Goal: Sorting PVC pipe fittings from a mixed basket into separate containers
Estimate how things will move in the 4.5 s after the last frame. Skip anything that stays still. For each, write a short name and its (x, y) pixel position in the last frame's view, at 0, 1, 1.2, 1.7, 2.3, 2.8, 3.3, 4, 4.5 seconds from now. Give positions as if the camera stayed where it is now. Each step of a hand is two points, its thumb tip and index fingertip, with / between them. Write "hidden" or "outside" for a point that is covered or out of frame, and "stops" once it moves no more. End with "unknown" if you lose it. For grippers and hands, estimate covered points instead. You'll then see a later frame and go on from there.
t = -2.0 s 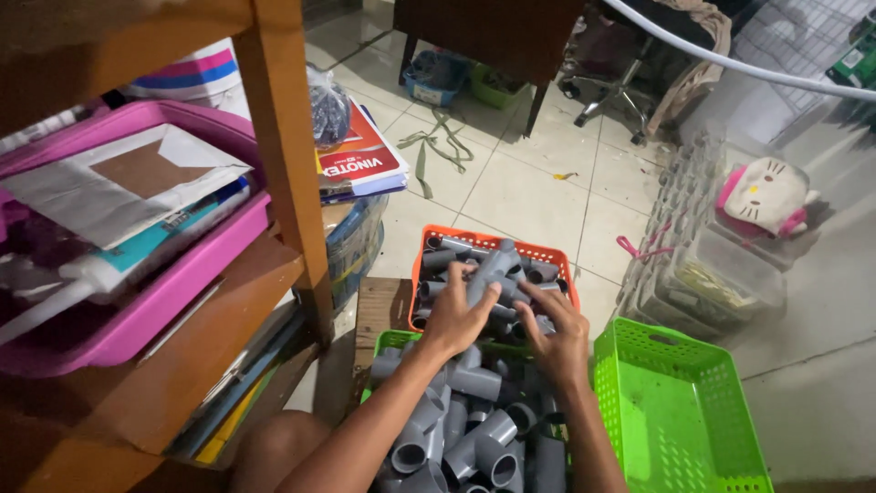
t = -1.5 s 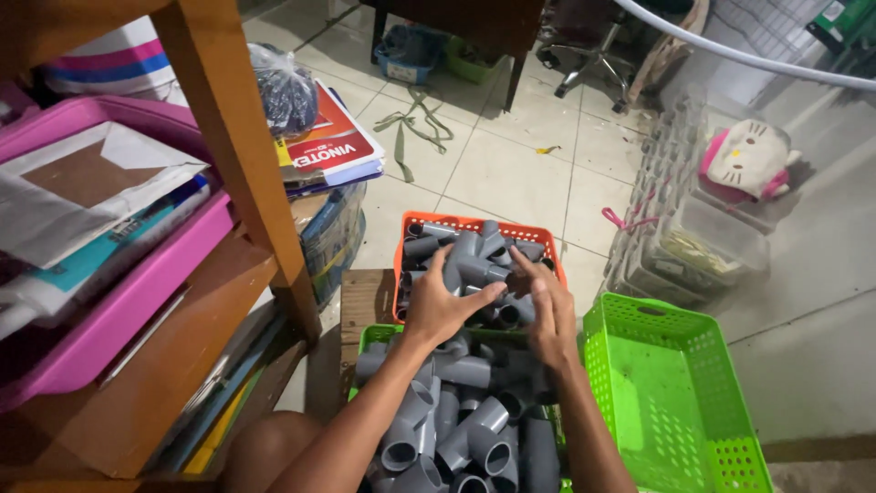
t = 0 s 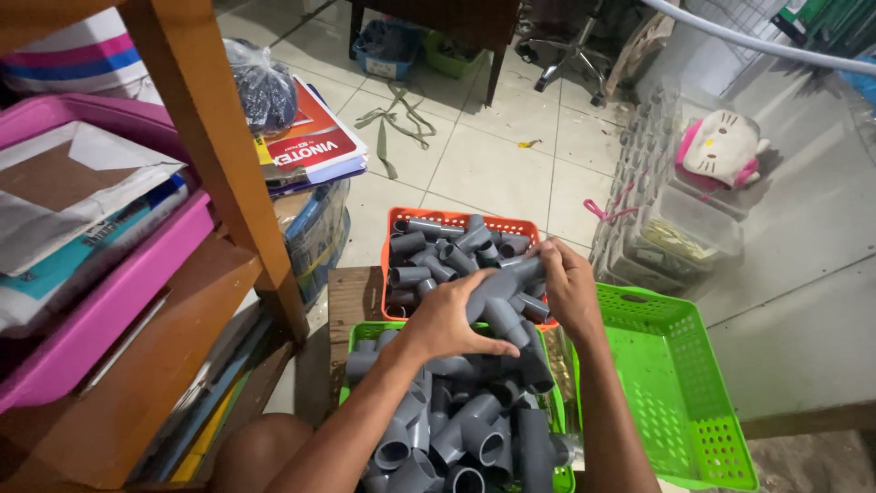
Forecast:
gray PVC tee fitting: (495, 296) (497, 271) (523, 280) (679, 351) (625, 356) stops
gray PVC tee fitting: hidden hidden hidden (523, 352) (523, 352) (529, 353) (519, 296) (447, 250) (462, 258)
left hand: (511, 353)/(498, 272) (484, 305)/(486, 238) (468, 287)/(470, 232) (479, 281)/(487, 273) (480, 284)/(486, 280) (482, 287)/(487, 286) (475, 276)/(489, 284) (463, 262)/(424, 239) (472, 276)/(449, 253)
right hand: (545, 243)/(525, 254) (482, 265)/(487, 273) (537, 255)/(528, 270) (685, 334)/(690, 362) (580, 348)/(589, 320) (523, 378)/(523, 335) (541, 318)/(537, 296) (475, 291)/(476, 275) (468, 311)/(473, 291)

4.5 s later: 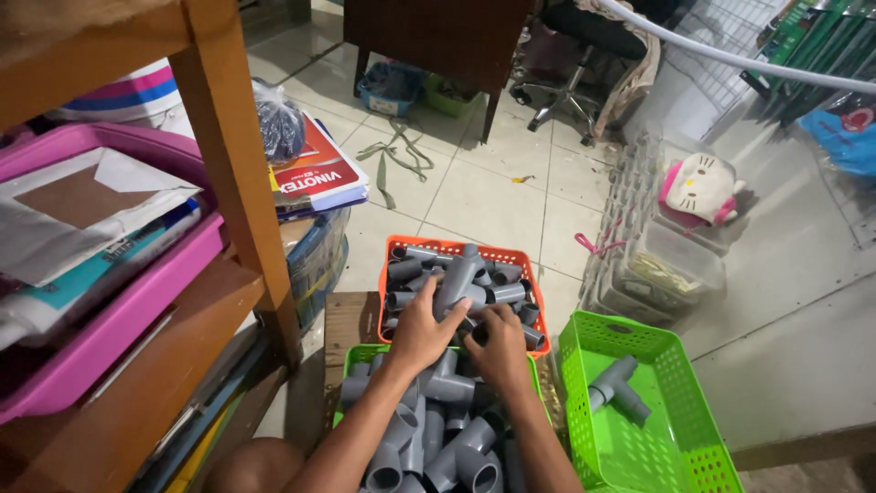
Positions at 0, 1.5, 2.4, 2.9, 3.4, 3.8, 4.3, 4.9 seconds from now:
gray PVC tee fitting: (460, 283) (485, 321) (480, 322) (457, 300) (435, 304) (424, 293) (418, 288) (446, 284)
short gray PVC pipe piece: (480, 331) (532, 306) (507, 310) (457, 294) (415, 281) (394, 281) (382, 282) (415, 268)
left hand: (469, 301)/(448, 278) (487, 327)/(481, 304) (497, 336)/(482, 315) (475, 307)/(467, 274) (424, 281)/(411, 268) (415, 277)/(386, 273) (397, 273)/(376, 282) (460, 286)/(400, 260)
right hand: (464, 337)/(470, 317) (560, 308)/(554, 294) (523, 306)/(509, 285) (521, 304)/(509, 276) (463, 335)/(477, 315) (469, 325)/(481, 308) (473, 317)/(469, 301) (480, 312)/(474, 284)

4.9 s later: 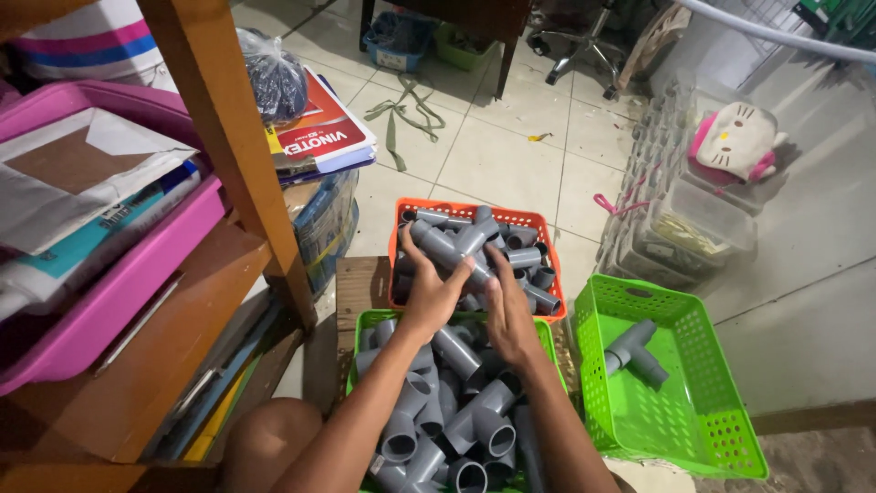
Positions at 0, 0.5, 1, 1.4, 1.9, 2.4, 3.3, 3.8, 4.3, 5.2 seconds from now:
gray PVC tee fitting: (456, 249) (460, 257) (465, 259) (467, 260) (463, 255) (468, 256) (453, 244) (453, 246) (484, 258) (485, 270)
short gray PVC pipe piece: (480, 275) (498, 284) (497, 285) (496, 283) hidden hidden (423, 247) (404, 244) (456, 258) hidden
short gray PVC pipe piece: hidden hidden hidden hidden hidden hidden hidden (517, 284) (539, 262) (524, 264)
left hand: (471, 252)/(408, 225) (509, 299)/(431, 227) (508, 300)/(434, 226) (509, 303)/(443, 232) (474, 263)/(444, 236) (454, 258)/(452, 239) (403, 250)/(454, 242) (380, 247)/(466, 249) (430, 253)/(484, 265) (485, 290)/(478, 240)
right hand: (492, 278)/(485, 249) (521, 294)/(506, 247) (526, 283)/(483, 243) (541, 278)/(487, 244) (537, 265)/(514, 249) (474, 305)/(479, 291) (481, 302)/(493, 289) (499, 275)/(502, 279) (556, 263)/(562, 253) (536, 273)/(535, 268)

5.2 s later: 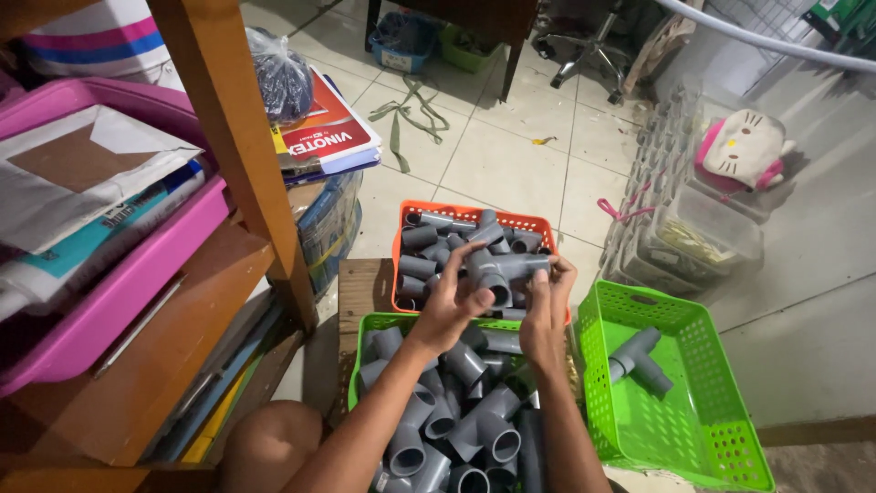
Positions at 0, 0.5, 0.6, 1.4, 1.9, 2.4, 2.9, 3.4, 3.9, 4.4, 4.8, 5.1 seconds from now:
gray PVC tee fitting: (490, 271) (492, 273) (494, 275) (692, 320) (633, 333) stops
gray PVC tee fitting: hidden hidden hidden (527, 374) (527, 374) (527, 374) (527, 374) (533, 356) (507, 266) (462, 251) (473, 253) (465, 250)
short gray PVC pipe piece: (530, 266) (524, 262) (525, 265) (747, 325) (701, 332) (661, 338) stops
short gray PVC pipe piece: hidden hidden hidden hidden hidden hidden hidden hidden hidden hidden (499, 276) (523, 259)
left hand: (490, 291)/(483, 242) (529, 337)/(478, 235) (526, 339)/(481, 234) (490, 272)/(486, 246) (490, 271)/(489, 248) (486, 268)/(489, 251) (477, 265)/(483, 252) (463, 260)/(477, 248) (487, 277)/(493, 255) (481, 264)/(446, 248) (478, 273)/(447, 247) (462, 255)/(440, 247)
right hand: (541, 276)/(540, 270) (519, 274)/(520, 240) (512, 279)/(524, 244) (700, 325)/(746, 306) (624, 366)/(632, 313) (525, 390)/(518, 351) (523, 394)/(511, 354) (536, 356)/(528, 350) (546, 260)/(541, 243) (486, 264)/(486, 250) (474, 284)/(483, 266) (540, 251)/(527, 246)

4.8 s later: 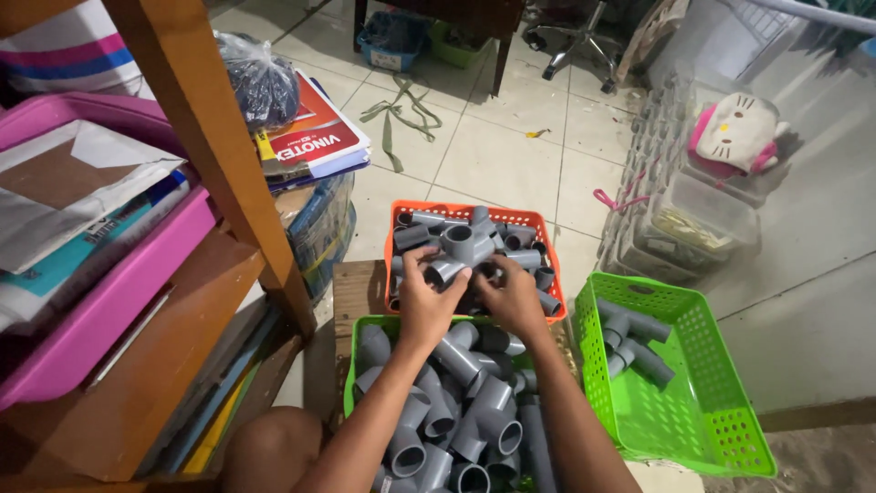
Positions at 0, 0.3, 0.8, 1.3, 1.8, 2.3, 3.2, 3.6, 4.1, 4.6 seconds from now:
gray PVC tee fitting: (460, 253) (452, 250) (451, 251) (468, 253) (470, 261) (470, 260) (456, 252) (450, 252) (447, 254) (444, 272)
short gray PVC pipe piece: (490, 274) (513, 256) (502, 259) (518, 251) (520, 261) (518, 264) hidden hidden hidden hidden
short gray PVC pipe piece: hidden hidden hidden hidden hidden hidden hidden hidden (476, 286) (487, 270)
left hand: (467, 272)/(435, 248) (450, 256)/(428, 248) (445, 254)/(429, 246) (458, 262)/(446, 253) (451, 258)/(448, 243) (446, 261)/(442, 243) (459, 272)/(440, 241) (403, 254)/(457, 248) (405, 247)/(436, 244) (404, 245)/(420, 251)
right hand: (465, 283)/(474, 264) (529, 248)/(516, 243) (525, 250)/(512, 251) (541, 250)/(528, 250) (520, 255)/(496, 247) (526, 260)/(492, 247) (513, 258)/(498, 242) (465, 292)/(461, 277) (457, 293)/(463, 283) (473, 276)/(473, 259)

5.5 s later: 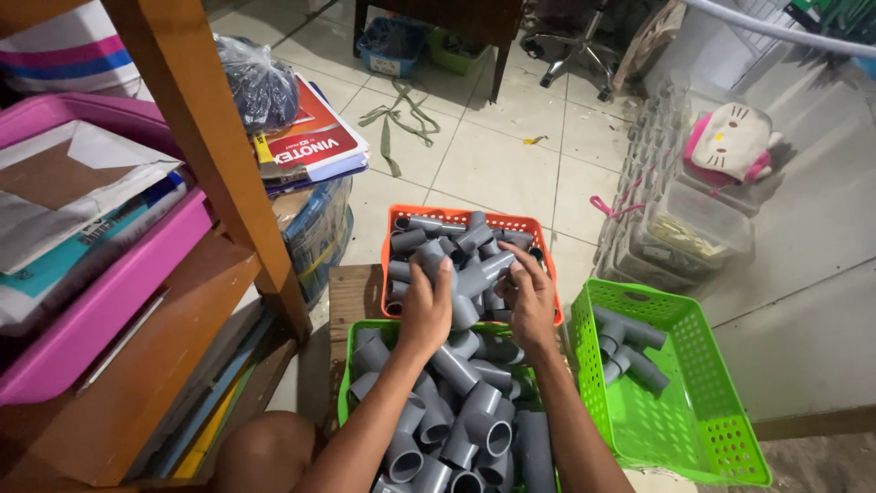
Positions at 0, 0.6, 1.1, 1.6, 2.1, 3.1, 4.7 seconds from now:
gray PVC tee fitting: (452, 285) (446, 274) (457, 269) (446, 259) (452, 257) (467, 260) (652, 410)
left hand: (445, 258)/(425, 251) (453, 262)/(408, 251) (454, 269)/(426, 262) (443, 261)/(434, 257) (450, 258)/(427, 252) (472, 271)/(447, 254) (475, 277)/(464, 258)
right hand: (512, 266)/(502, 245) (514, 270)/(512, 241) (502, 285)/(508, 254) (522, 259)/(532, 240) (521, 255)/(518, 246) (479, 281)/(486, 233) unknown

